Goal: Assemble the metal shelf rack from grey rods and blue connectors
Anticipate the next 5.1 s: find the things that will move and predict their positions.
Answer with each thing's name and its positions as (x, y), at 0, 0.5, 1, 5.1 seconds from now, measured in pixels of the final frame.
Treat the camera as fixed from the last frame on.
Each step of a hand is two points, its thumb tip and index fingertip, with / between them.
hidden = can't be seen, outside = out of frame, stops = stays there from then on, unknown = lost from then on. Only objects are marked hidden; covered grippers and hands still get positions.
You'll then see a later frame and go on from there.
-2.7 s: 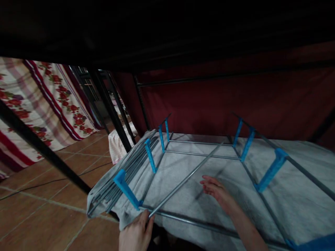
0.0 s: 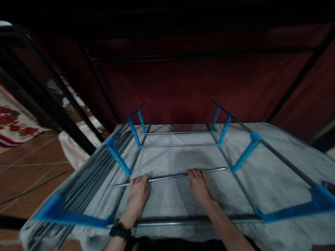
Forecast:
left hand: (142, 188)/(150, 180) (149, 180)/(154, 178) (149, 178)/(153, 176) (187, 171)/(190, 170)
right hand: (192, 179)/(186, 172) (198, 174)/(193, 173) (198, 175)/(193, 173) unknown

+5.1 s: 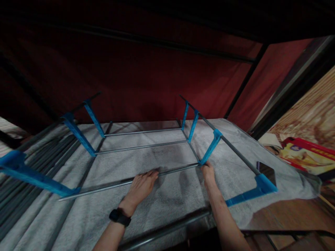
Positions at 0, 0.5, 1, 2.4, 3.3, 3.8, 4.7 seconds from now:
grey metal rod: (137, 180) (149, 179) (150, 181) (160, 177) (155, 180) (155, 178) (157, 177)
rack frame of grey rods and blue connectors: hidden (149, 172) (149, 172) hidden (150, 171) (152, 170) (154, 168)
left hand: (156, 178)/(159, 175) (151, 182)/(154, 179) (141, 186)/(145, 184) unknown

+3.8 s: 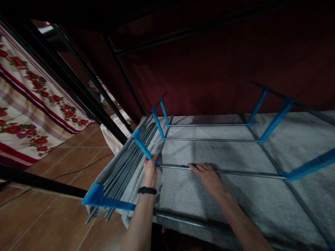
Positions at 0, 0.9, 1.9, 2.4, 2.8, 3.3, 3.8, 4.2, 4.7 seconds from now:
grey metal rod: (219, 171) (220, 171) (213, 172) (212, 172) (213, 170) (214, 169) stops
rack frame of grey rods and blue connectors: (216, 162) (217, 160) (210, 162) stops
left hand: (156, 156)/(153, 156) (157, 153)/(156, 158) (158, 171)/(155, 164) unknown
right hand: (202, 173)/(189, 166) (203, 173)/(190, 166) (171, 171)/(166, 166) (161, 171)/(157, 168) (160, 166)/(161, 168) (157, 165)/(158, 168) (158, 165)/(157, 167) (155, 163)/(157, 166) (158, 165)/(159, 165)

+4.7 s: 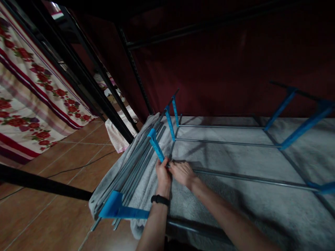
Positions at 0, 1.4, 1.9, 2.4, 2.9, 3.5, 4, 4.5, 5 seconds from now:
grey metal rod: (237, 177) (229, 173) (232, 174) (231, 172) stops
left hand: (167, 157)/(165, 160) (166, 156)/(164, 159) (167, 157)/(165, 159) (161, 159)/(162, 159) (156, 156)/(160, 158) (159, 156)/(160, 160) (158, 156)/(161, 159) (163, 157)/(167, 157) (163, 156)/(166, 157)
right hand: (170, 168)/(171, 168) (173, 169)/(174, 168) (169, 169)/(169, 168) (167, 166)/(165, 163) (167, 165)/(164, 161) (168, 163)/(165, 159) (169, 160)/(167, 158) (170, 161)/(168, 160) (166, 161)/(169, 159)

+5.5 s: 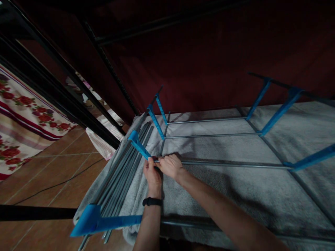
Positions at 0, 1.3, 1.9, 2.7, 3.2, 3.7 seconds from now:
right hand: (155, 164)/(161, 162) (158, 164)/(159, 163) (160, 169)/(161, 170) (161, 168)/(161, 167) (161, 168)/(160, 166) (184, 169)/(184, 166)

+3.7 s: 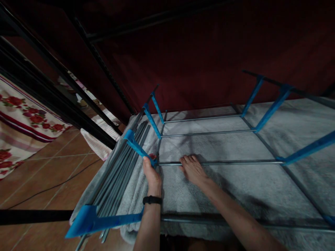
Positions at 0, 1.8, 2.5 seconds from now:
grey metal rod: (217, 162) (219, 164) (210, 162)
left hand: (143, 159)/(151, 156) (158, 171)/(154, 164) (156, 168)/(154, 161)
right hand: (180, 167)/(180, 164) (198, 164)/(199, 168) (196, 164)/(198, 167)

